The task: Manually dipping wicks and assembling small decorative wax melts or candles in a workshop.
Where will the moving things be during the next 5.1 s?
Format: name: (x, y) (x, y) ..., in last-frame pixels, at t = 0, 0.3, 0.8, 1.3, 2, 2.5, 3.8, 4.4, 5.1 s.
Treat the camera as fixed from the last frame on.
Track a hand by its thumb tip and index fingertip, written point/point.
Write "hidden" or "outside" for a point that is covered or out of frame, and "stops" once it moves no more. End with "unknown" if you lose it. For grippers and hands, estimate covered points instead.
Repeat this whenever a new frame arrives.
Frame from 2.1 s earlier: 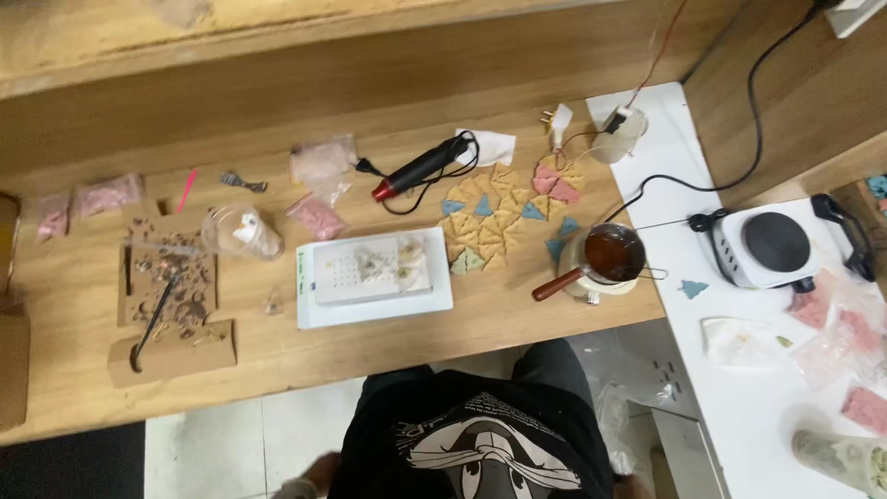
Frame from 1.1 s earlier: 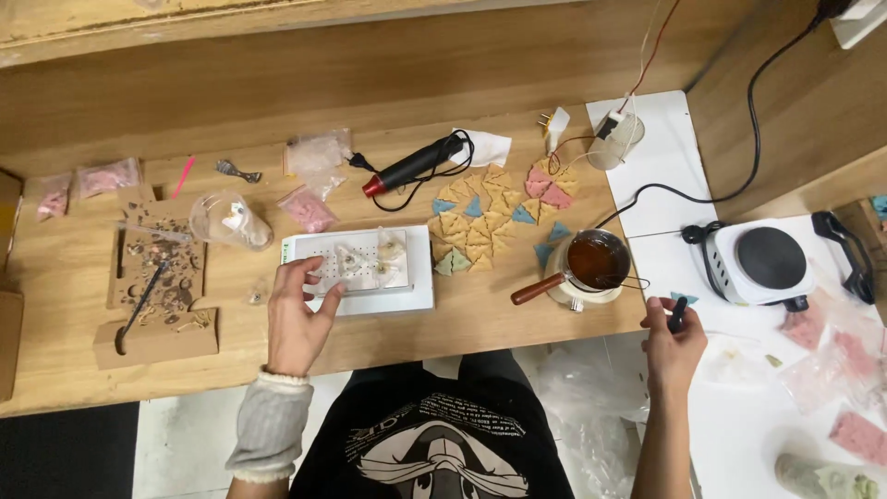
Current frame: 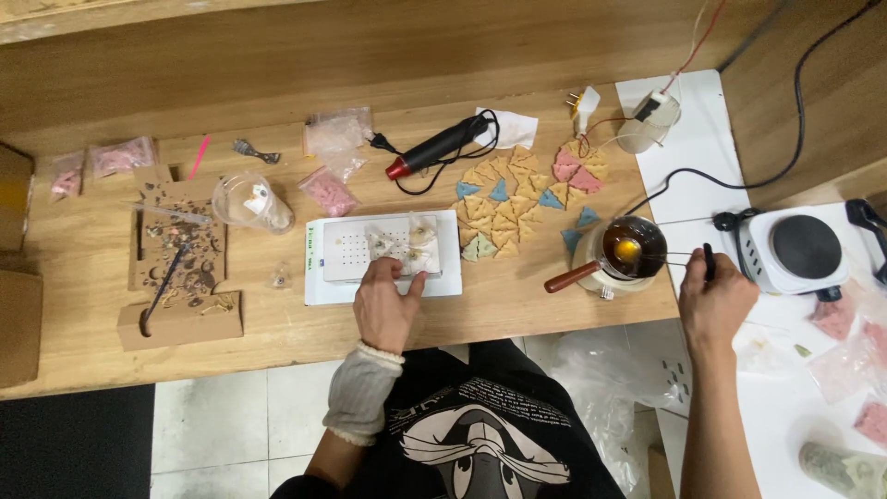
small metal ladle with black handle: (672, 258) (671, 255) (680, 253) (681, 253) (700, 232) (709, 230) (693, 250) (687, 240) (654, 261)
clear tree-shaped mold: (416, 258) (416, 258) (414, 252) (559, 247) (628, 238) (633, 233) (596, 236) (627, 236) (589, 237)
left hand: (422, 276)/(397, 266) (421, 277)/(401, 269) (431, 270)/(396, 258) (546, 261)/(542, 211) (615, 258)/(624, 197) (619, 253)/(621, 192) (586, 254)/(589, 200) (613, 257)/(614, 197) (581, 255)/(579, 200)
right hand: (698, 250)/(698, 274) (700, 249)/(699, 276) (706, 246)/(705, 273) (712, 244)/(712, 267) (729, 230)/(734, 252) (742, 238)/(744, 264) (729, 243)/(723, 271) (710, 246)/(718, 274) (678, 257)/(678, 276)

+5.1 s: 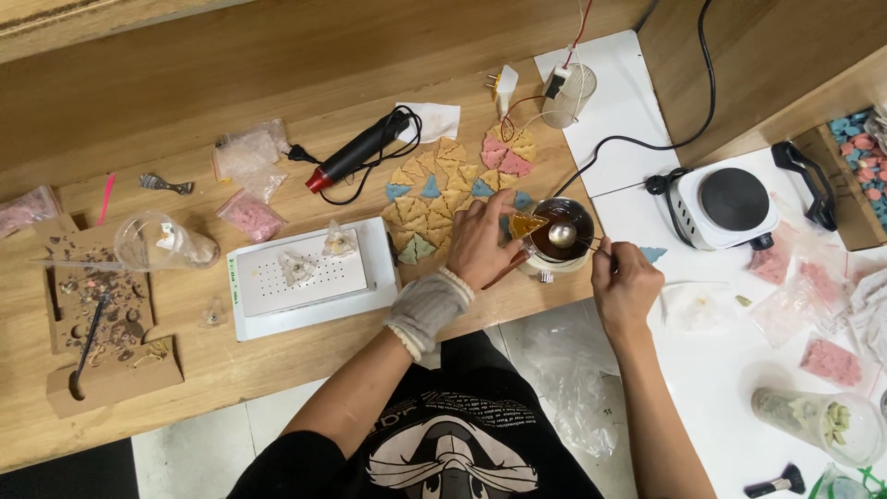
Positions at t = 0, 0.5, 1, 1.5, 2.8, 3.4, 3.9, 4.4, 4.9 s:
small metal ladle with black handle: (588, 243) (586, 242) (620, 222) (613, 217) (611, 257) (604, 257) (582, 244) (597, 240) (613, 221)
clear tree-shaped mold: (524, 225) (524, 226) (539, 223) (556, 221) (250, 303) (244, 289) stops
clear tree-shaped mold: (338, 243) (338, 243) (338, 243) (338, 243) (338, 243) (338, 243) (370, 239) (507, 222) (547, 224)
left hand: (519, 245)/(508, 188) (519, 244)/(509, 189) (529, 245)/(521, 187) (549, 243)/(542, 184) (276, 317)/(218, 295) (346, 273)/(287, 248) (387, 247)/(358, 228) (510, 241)/(494, 192) (546, 243)/(542, 192)
right hand: (610, 236)/(613, 255) (605, 237)/(610, 254) (659, 213)/(659, 245) (650, 212)/(652, 239) (640, 264)/(628, 270) (635, 258)/(624, 273) (600, 237)/(605, 252) (624, 230)/(626, 250) (647, 215)/(648, 239)

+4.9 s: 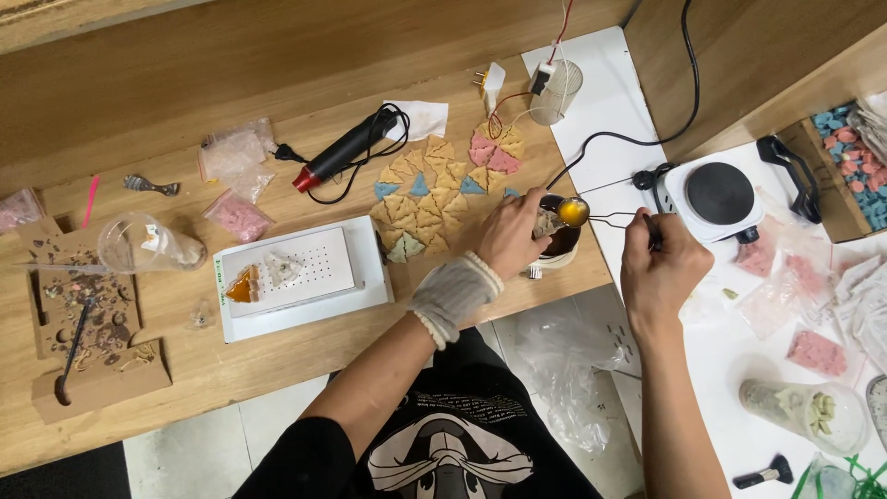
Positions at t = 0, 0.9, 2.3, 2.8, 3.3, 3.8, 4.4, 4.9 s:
small metal ladle with black handle: (611, 218) (587, 239) (613, 218) (619, 229) (581, 236) (577, 236) (627, 218) (619, 215)
clear tree-shaped mold: (546, 222) (523, 216) (553, 219) (538, 218) (528, 218) (526, 220) (541, 223) (553, 220)
left hand: (545, 241)/(541, 190) (525, 235)/(511, 190) (548, 238)/(540, 190) (535, 237)/(526, 186) (522, 235)/(510, 186) (522, 236)/(509, 188) (536, 240)/(525, 192) (551, 238)/(541, 191)
right hand: (645, 212)/(646, 235) (609, 230)/(613, 248) (634, 220)/(638, 247) (647, 229)/(643, 244) (592, 232)/(597, 246) (589, 230)/(597, 249) (664, 209)/(655, 237) (647, 213)/(650, 240)

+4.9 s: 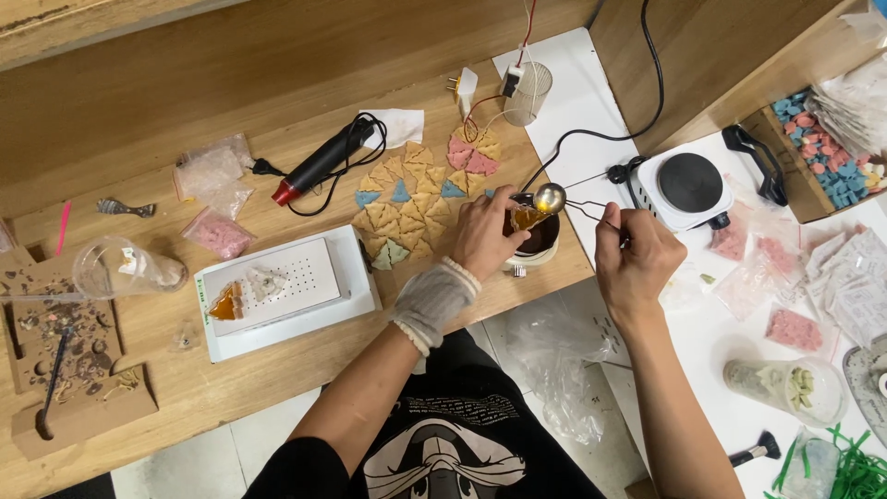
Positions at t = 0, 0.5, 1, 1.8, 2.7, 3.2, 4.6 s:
small metal ladle with black handle: (585, 208) (599, 216) (569, 245) (586, 240) (577, 236) (550, 227) (569, 214)
clear tree-shaped mold: (525, 218) (490, 225) (308, 286) (211, 297) (218, 290) stops
clear tree-shaped mold: (266, 284) (266, 284) (266, 284) (266, 284) (255, 293) (324, 257) (530, 220)
left hand: (526, 235)/(513, 189) (491, 246)/(473, 198) (321, 303)/(279, 266) (218, 312)/(183, 276) (258, 312)/(234, 264) (335, 279)/(320, 230) (529, 242)/(524, 174)
right hand: (611, 203)/(617, 230) (639, 205)/(629, 229) (595, 236)/(587, 256) (615, 248)/(606, 253) (607, 239)/(599, 248) (576, 214)/(578, 234) (586, 215)/(596, 238)

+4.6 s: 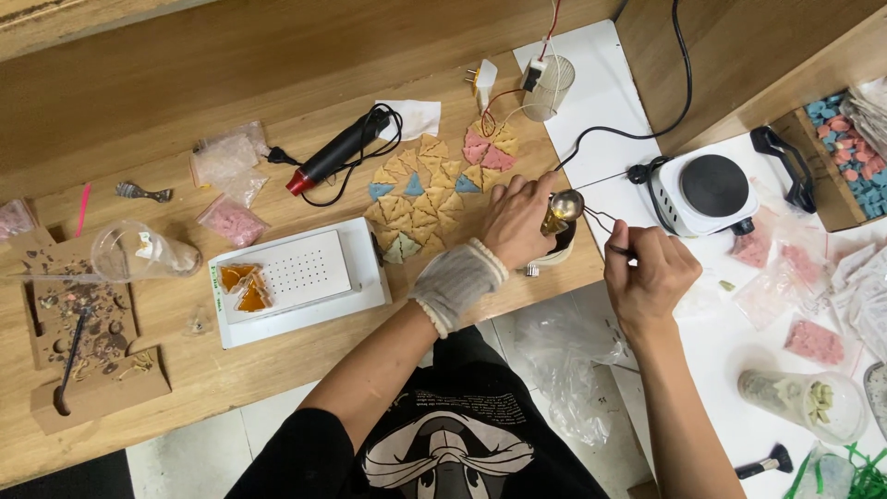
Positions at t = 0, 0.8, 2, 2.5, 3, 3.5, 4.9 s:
small metal ladle with black handle: (599, 219) (568, 235) (598, 216) (586, 246) (580, 246) (564, 246) (610, 234)
clear tree-shaped mold: (553, 220) (521, 220) (548, 218) (444, 231) (321, 264) (468, 234) (504, 227)
left hand: (551, 243)/(549, 173) (519, 244)/(517, 176) (537, 240)/(542, 173) (449, 252)/(438, 175) (339, 289)/(312, 209) (470, 257)/(467, 183) (504, 251)/(506, 180)
right hand: (617, 221)/(626, 246) (585, 226)/(591, 243) (619, 215)/(627, 244) (626, 230)/(620, 251) (620, 231)/(613, 253) (586, 231)/(593, 248) (656, 221)/(635, 245)

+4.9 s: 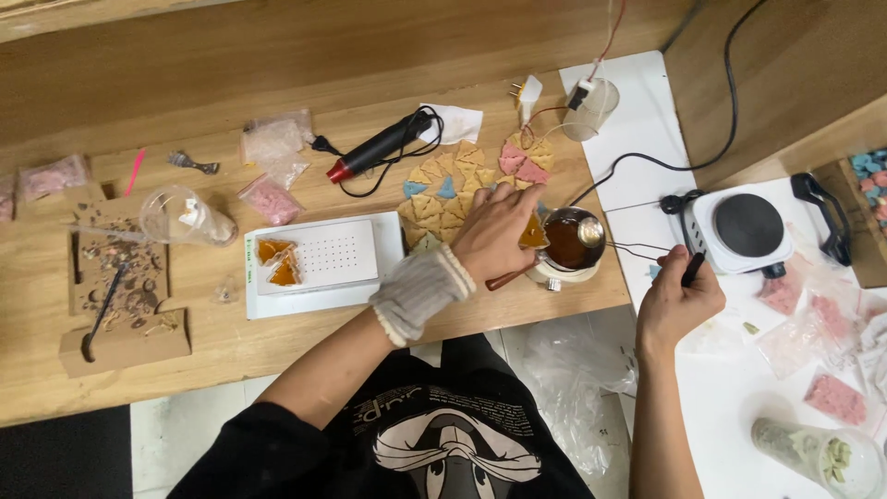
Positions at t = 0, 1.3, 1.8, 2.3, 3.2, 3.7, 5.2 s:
small metal ladle with black handle: (639, 249) (621, 258) (601, 252) (684, 300) (718, 351) (743, 388) (743, 388)
clear tree-shaped mold: (534, 233) (306, 272) (319, 272) (333, 272) stops
left hand: (530, 257)/(540, 189) (325, 293)/(305, 236) (386, 279)/(367, 233) (416, 274)/(409, 244) (357, 258)/(345, 236) (209, 229)/(202, 225) (496, 275)/(476, 273)
right hand: (684, 244)/(660, 266) (659, 260)/(643, 268) (621, 243)/(620, 256) (674, 299)/(687, 294) (676, 241)/(666, 253) (420, 163)/(427, 146) (777, 307)/(778, 294)

